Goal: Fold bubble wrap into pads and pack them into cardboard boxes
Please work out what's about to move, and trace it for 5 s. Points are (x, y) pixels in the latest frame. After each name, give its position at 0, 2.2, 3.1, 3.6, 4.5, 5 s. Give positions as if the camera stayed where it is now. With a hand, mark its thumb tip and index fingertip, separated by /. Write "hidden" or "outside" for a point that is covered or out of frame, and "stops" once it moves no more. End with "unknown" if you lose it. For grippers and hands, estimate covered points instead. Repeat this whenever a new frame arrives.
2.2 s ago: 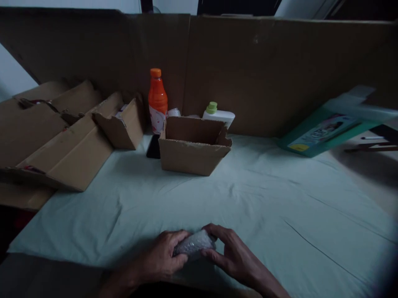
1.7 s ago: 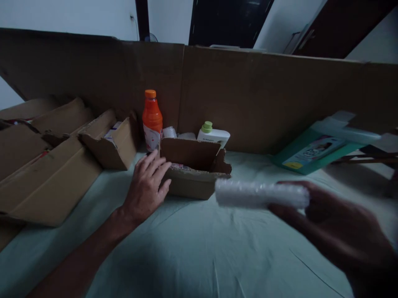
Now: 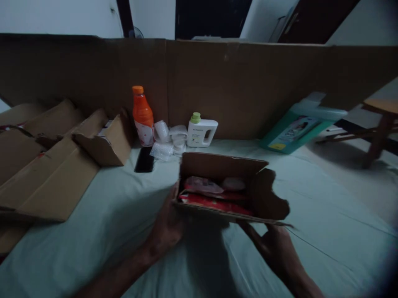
cardboard box with flat red packets: (227, 192) (324, 160) stops
cardboard box with shiny snack bag: (47, 180) (47, 180) (47, 180) (50, 180) (129, 230) (188, 185)
left hand: (189, 212)/(186, 195) (250, 225)/(254, 217) outside (24, 200)/(4, 186) (89, 262)/(80, 240) (154, 211)/(147, 187)
right hand: (242, 219)/(243, 215) (329, 189)/(381, 189) (185, 281)/(176, 271) (158, 256)/(156, 252) (169, 264)/(166, 222) (207, 194)/(206, 196)

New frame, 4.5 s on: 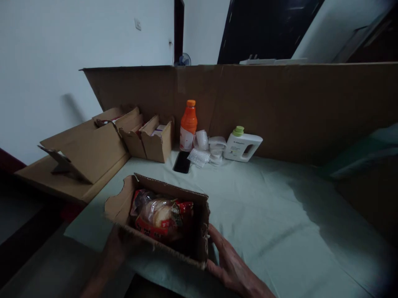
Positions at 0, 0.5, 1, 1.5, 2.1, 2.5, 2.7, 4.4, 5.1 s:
cardboard box with shiny snack bag: (163, 219) (223, 193) (224, 196) (220, 195) (215, 191) (223, 207) (221, 183) (231, 165) (231, 166)
bubble wrap sheet: hidden hidden (218, 145) (283, 188) (307, 237) (307, 237) (307, 237) (307, 237) (282, 268)
left hand: (139, 230)/(131, 213) (192, 207)/(186, 185) (188, 208)/(185, 185) (182, 212)/(182, 195) (190, 208)/(184, 191) (185, 222)/(182, 223) (190, 201)/(187, 193) (204, 183)/(198, 166) (253, 230)/(257, 230)
right hand: (203, 259)/(201, 221) (247, 206)/(243, 209) (227, 151)/(219, 149) (281, 208)/(289, 195) (271, 247)/(267, 221) (254, 246)/(251, 237) (243, 221)/(245, 203) (263, 199)/(262, 188) (300, 294)/(296, 295)

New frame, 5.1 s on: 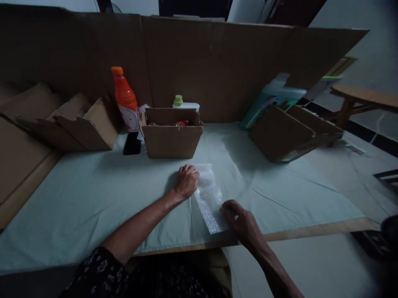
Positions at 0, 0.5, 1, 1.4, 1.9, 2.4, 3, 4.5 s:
bubble wrap sheet: (210, 197) (174, 229) (162, 227) (159, 212) (161, 197) (158, 193) (159, 193) (154, 206)
left hand: (197, 180)/(200, 179) (164, 165)/(164, 153) (167, 190)/(169, 177) (140, 264)/(150, 216) (154, 218)/(154, 197) (151, 222)/(158, 210) (152, 223)/(159, 208) (157, 212)/(159, 202)
right hand: (222, 208)/(221, 210) (190, 248)/(183, 228) (180, 274)/(173, 272) (193, 257)/(177, 238) (177, 242)/(170, 227) (174, 221)/(167, 214) (173, 219)/(166, 214) (169, 215)/(167, 210)

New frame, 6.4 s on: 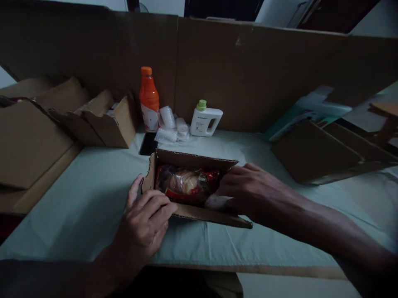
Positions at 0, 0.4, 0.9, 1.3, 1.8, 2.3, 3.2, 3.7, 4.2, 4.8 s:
cardboard box with shiny snack bag: (193, 187) (188, 182) (181, 175) (229, 194) (239, 200) (248, 205) (209, 186) (250, 200) outside outside
bubble wrap sheet: (218, 201) (217, 190) (217, 190) (217, 190) (217, 190) (217, 190) (217, 190) (217, 190) hidden hidden
left hand: (162, 210)/(178, 208) (159, 206)/(167, 193) (162, 197)/(154, 180) (203, 257)/(195, 219) unknown
right hand: (221, 195)/(227, 196) (228, 194)/(222, 189) (209, 200)/(209, 192) (255, 211)/(253, 204) unknown

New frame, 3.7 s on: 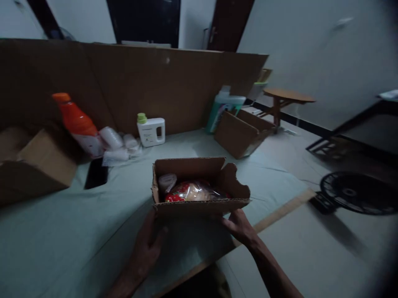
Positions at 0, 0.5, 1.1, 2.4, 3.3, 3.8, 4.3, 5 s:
cardboard box with shiny snack bag: (198, 190) (311, 194) (295, 168) (260, 163) stops
cardboard box with purple-white packs: (40, 161) (40, 161) (40, 161) (40, 161) (40, 161) (28, 158) outside (116, 190)
left hand: (163, 223)/(159, 206) (250, 186)/(255, 173) (247, 209)/(251, 190) (193, 295)/(199, 266) outside (8, 166)/(19, 169) unknown
right hand: (213, 212)/(210, 202) (293, 215)/(306, 214) (284, 189)/(301, 187) (212, 183)/(210, 180) (129, 206)/(122, 197) (126, 207)/(120, 199) (118, 205)/(111, 199) (150, 195)/(153, 185)

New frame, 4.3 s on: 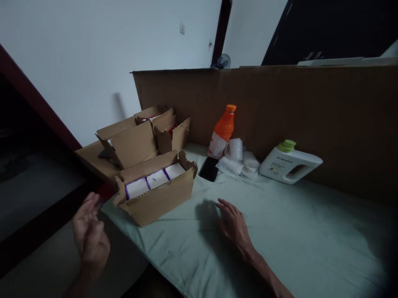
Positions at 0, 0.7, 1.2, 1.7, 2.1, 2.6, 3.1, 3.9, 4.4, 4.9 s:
cardboard box with purple-white packs: (157, 189) (249, 214) (268, 198) (262, 197) (258, 196) (262, 196) (263, 183) (257, 185) stops
bubble wrap sheet: (230, 167) (230, 167) (234, 166) (239, 165) (332, 233) (332, 233) (332, 233) (334, 228) (255, 267) (237, 267)
left hand: (104, 217)/(93, 203) (210, 233)/(206, 206) (226, 211)/(218, 190) unknown
right hand: (218, 215)/(213, 204) (269, 245)/(270, 234) (310, 211)/(301, 211) (273, 167)/(269, 161) (365, 253)/(352, 245) (278, 230)/(278, 219) (274, 221)/(274, 215) (340, 242)/(326, 237) (248, 289)/(239, 276) outside/(333, 293)

